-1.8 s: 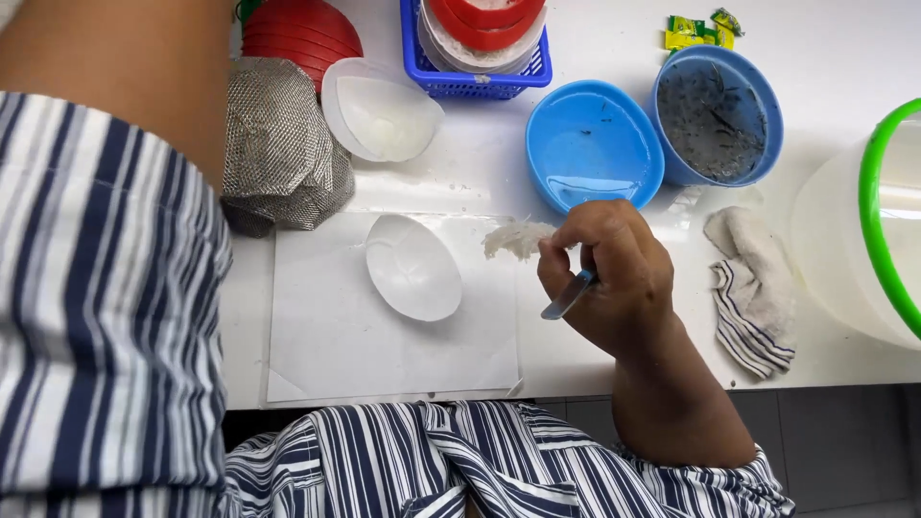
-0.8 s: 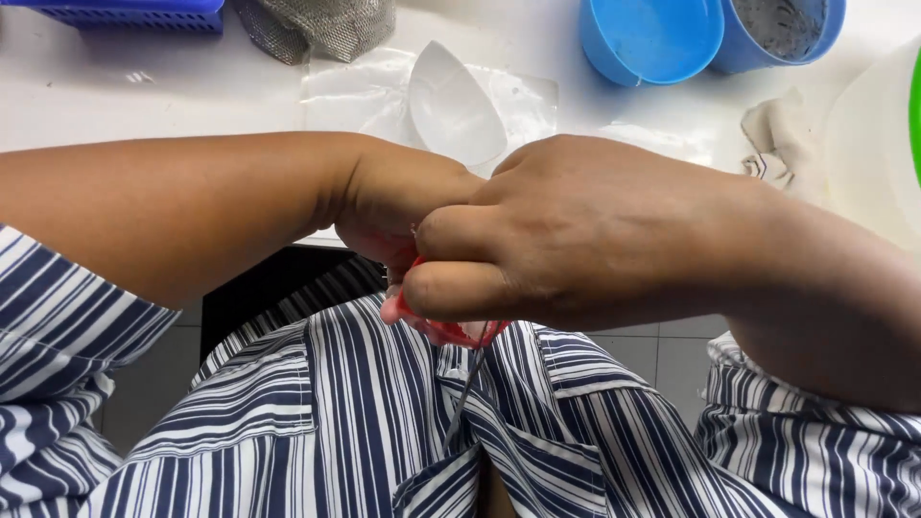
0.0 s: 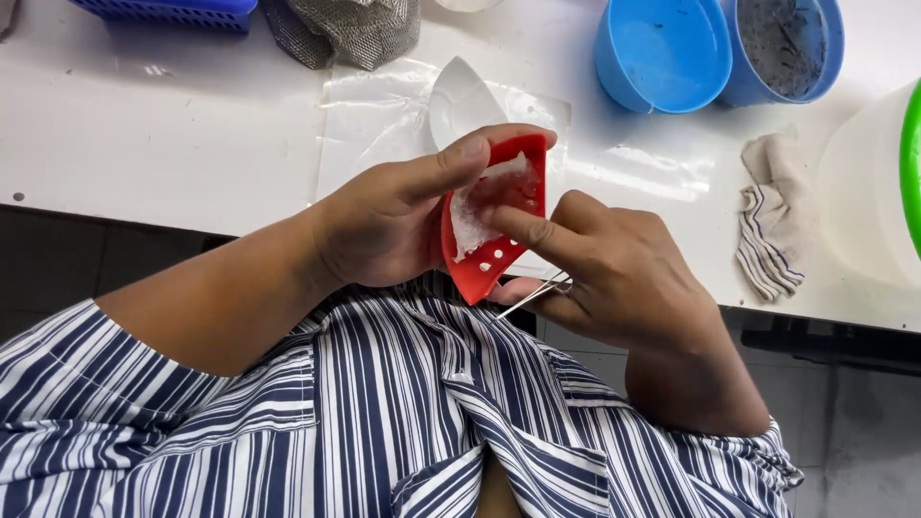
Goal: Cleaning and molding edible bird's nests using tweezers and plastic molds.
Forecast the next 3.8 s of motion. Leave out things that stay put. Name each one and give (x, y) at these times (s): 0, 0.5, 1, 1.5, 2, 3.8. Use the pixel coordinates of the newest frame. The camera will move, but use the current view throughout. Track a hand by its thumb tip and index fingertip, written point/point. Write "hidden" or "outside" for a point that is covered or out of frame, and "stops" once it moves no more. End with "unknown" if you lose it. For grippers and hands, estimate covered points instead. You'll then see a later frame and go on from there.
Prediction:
metal tweezers: (535, 294) (594, 247) (528, 208) (546, 150) (534, 123) hidden
red perforated plastic mold: (495, 216) (490, 214) (483, 222) (459, 182) (445, 182) hidden
thin white bird's nest piece: (486, 204) (492, 206) (488, 215) (460, 173) (447, 174) hidden
left hand: (490, 150)/(553, 145) (480, 250)/(532, 145) (476, 221)/(524, 153) (465, 204)/(493, 114) (442, 198)/(479, 121) outside
right hand: (508, 301)/(495, 209) (542, 179)/(529, 152) (519, 167)/(503, 148) (510, 156)/(501, 90) (488, 160)/(488, 60) unknown

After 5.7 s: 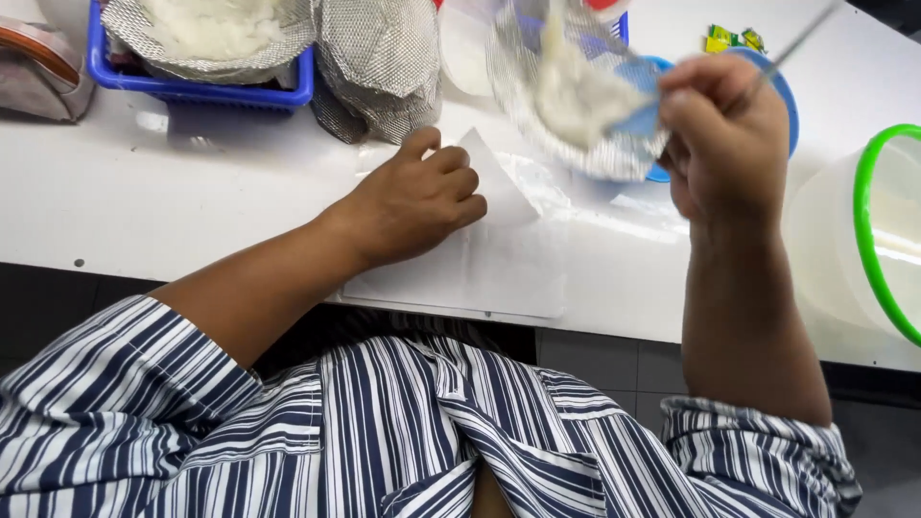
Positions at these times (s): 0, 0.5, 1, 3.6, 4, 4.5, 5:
metal tweezers: (777, 60) (686, 236) (552, 177) (524, 95) (554, 203) (538, 232) (652, 117)
translucent white plastic mold: (494, 184) (414, 170) (325, 154) stops
silver wire mesh mold: (576, 89) (576, 226) (543, 236) hidden hidden hidden hidden
triangular cream bird's nest piece: (578, 89) (583, 226) (547, 235) (465, 229) (464, 221) stops
right hand: (673, 98)/(690, 91) (636, 241)/(639, 228) (560, 194)/(547, 181) (500, 114)/(513, 96) (518, 218)/(521, 202) (506, 232)/(504, 225) (644, 127)/(639, 123)

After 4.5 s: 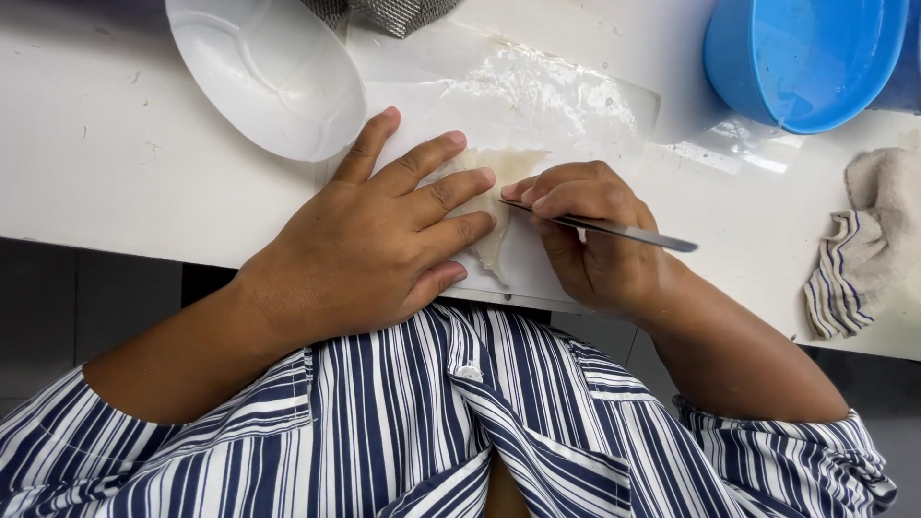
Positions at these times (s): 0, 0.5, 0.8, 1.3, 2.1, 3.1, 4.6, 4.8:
metal tweezers: (597, 224) (860, 45) (596, 207) (576, 224) (575, 228) (887, 36) (560, 205) (567, 201)
left hand: (465, 266)/(488, 220) (457, 256)/(472, 222) (458, 255)/(466, 221) (457, 253)/(465, 221) (456, 252)/(466, 221) (439, 236)/(465, 193) (441, 263)/(460, 195) (442, 265)/(462, 196)
right hand: (548, 211)/(548, 207) (832, 61)/(826, 52) (541, 205)/(550, 192) (522, 210)/(526, 202) (525, 212)/(528, 206) (879, 43)/(895, 24) (506, 196)/(513, 183) (508, 193)/(516, 183)

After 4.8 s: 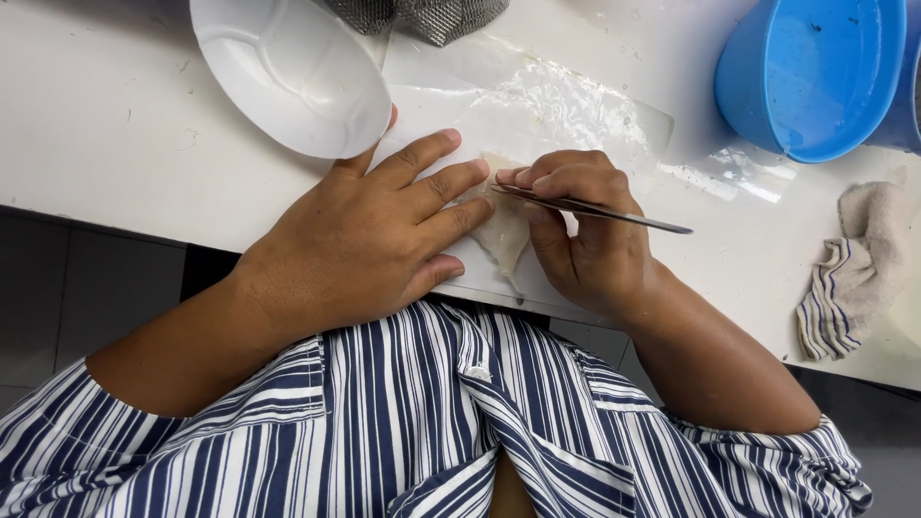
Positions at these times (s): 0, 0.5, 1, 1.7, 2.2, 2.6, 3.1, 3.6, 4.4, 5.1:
metal tweezers: (591, 210) (586, 209) (586, 211) outside (734, 126) (732, 137) (730, 150) (728, 163) (595, 237) (597, 226)
left hand: (462, 266)/(487, 200) (463, 266)/(490, 197) (463, 264)/(493, 196) (467, 238)/(497, 178) (465, 212)/(462, 200) (456, 207)/(462, 191) (452, 201)/(451, 193) (469, 219)/(455, 213) (476, 225)/(471, 223) (473, 223)/(469, 220)
right hand: (533, 200)/(544, 190) (534, 199)/(548, 190) (538, 199)/(552, 191) outside (670, 109)/(710, 88) outside outside (658, 173)/(635, 170) (543, 226)/(553, 220) (546, 213)/(560, 206)

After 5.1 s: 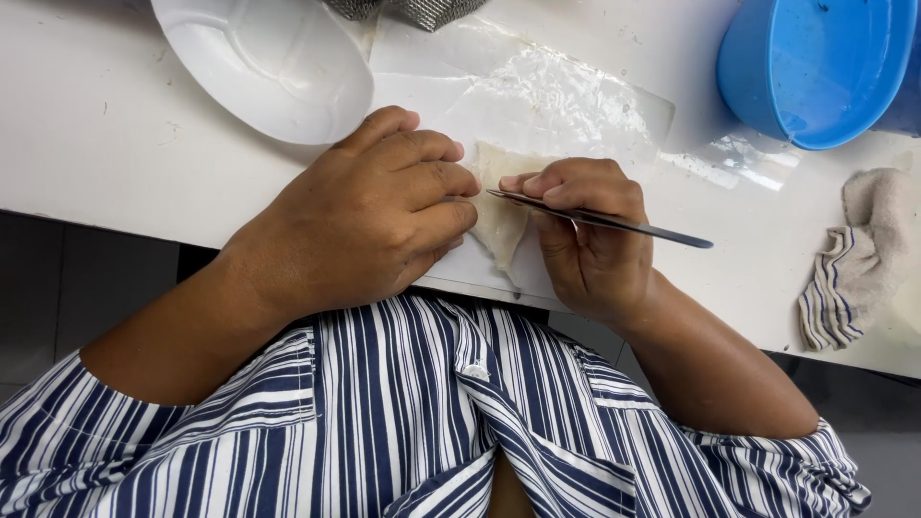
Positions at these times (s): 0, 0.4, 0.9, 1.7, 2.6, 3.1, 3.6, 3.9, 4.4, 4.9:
metal tweezers: (599, 217) (590, 222) (594, 222) (591, 224) (596, 224) (602, 230) (885, 137) (649, 249) (619, 253) (901, 90)
left hand: (469, 216)/(464, 214) (469, 214)/(464, 214) (468, 216)/(464, 215) (467, 215)/(462, 214) (474, 263)/(483, 207) (471, 261)/(478, 210) (477, 234)/(494, 199) (489, 257)/(497, 228) (484, 263)/(487, 233) (465, 220)/(487, 179)
right hand: (545, 205)/(560, 197) (539, 208)/(551, 200) (538, 207)/(550, 201) (537, 210)/(544, 205) (546, 210)/(557, 205) (566, 204)/(576, 202) (862, 149)/(851, 139) (591, 230)/(621, 224) (562, 236)/(578, 233) (911, 97)/(889, 84)

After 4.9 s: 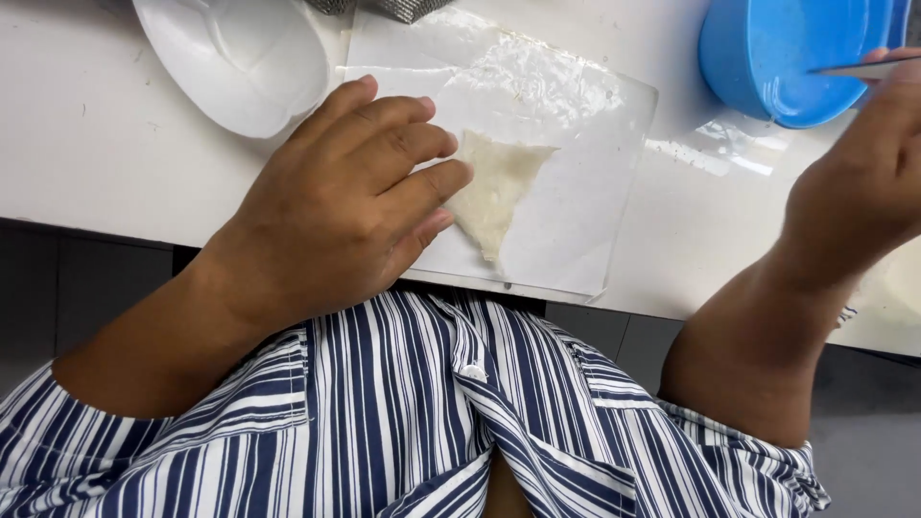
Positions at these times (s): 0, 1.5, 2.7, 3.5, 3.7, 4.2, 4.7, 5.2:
metal tweezers: (871, 68) (624, 207) outside (683, 250) (668, 246) (659, 249) (666, 268) (673, 287)
triangular cream bird's nest piece: (497, 190) (497, 190) (569, 197) (564, 235) stops
left hand: (447, 217)/(465, 173) (491, 257)/(509, 184) (557, 205)/(581, 193) (512, 255)/(539, 222) (518, 276)/(550, 220) (516, 278)/(541, 218) (525, 263)/(550, 210) (511, 293)/(525, 265)
right hand: (880, 74)/(858, 63) (560, 181)/(581, 179) outside (617, 229)/(651, 235) (590, 227)/(634, 227) (588, 228)/(624, 234) (891, 111)/(890, 158) (595, 267)/(643, 269)

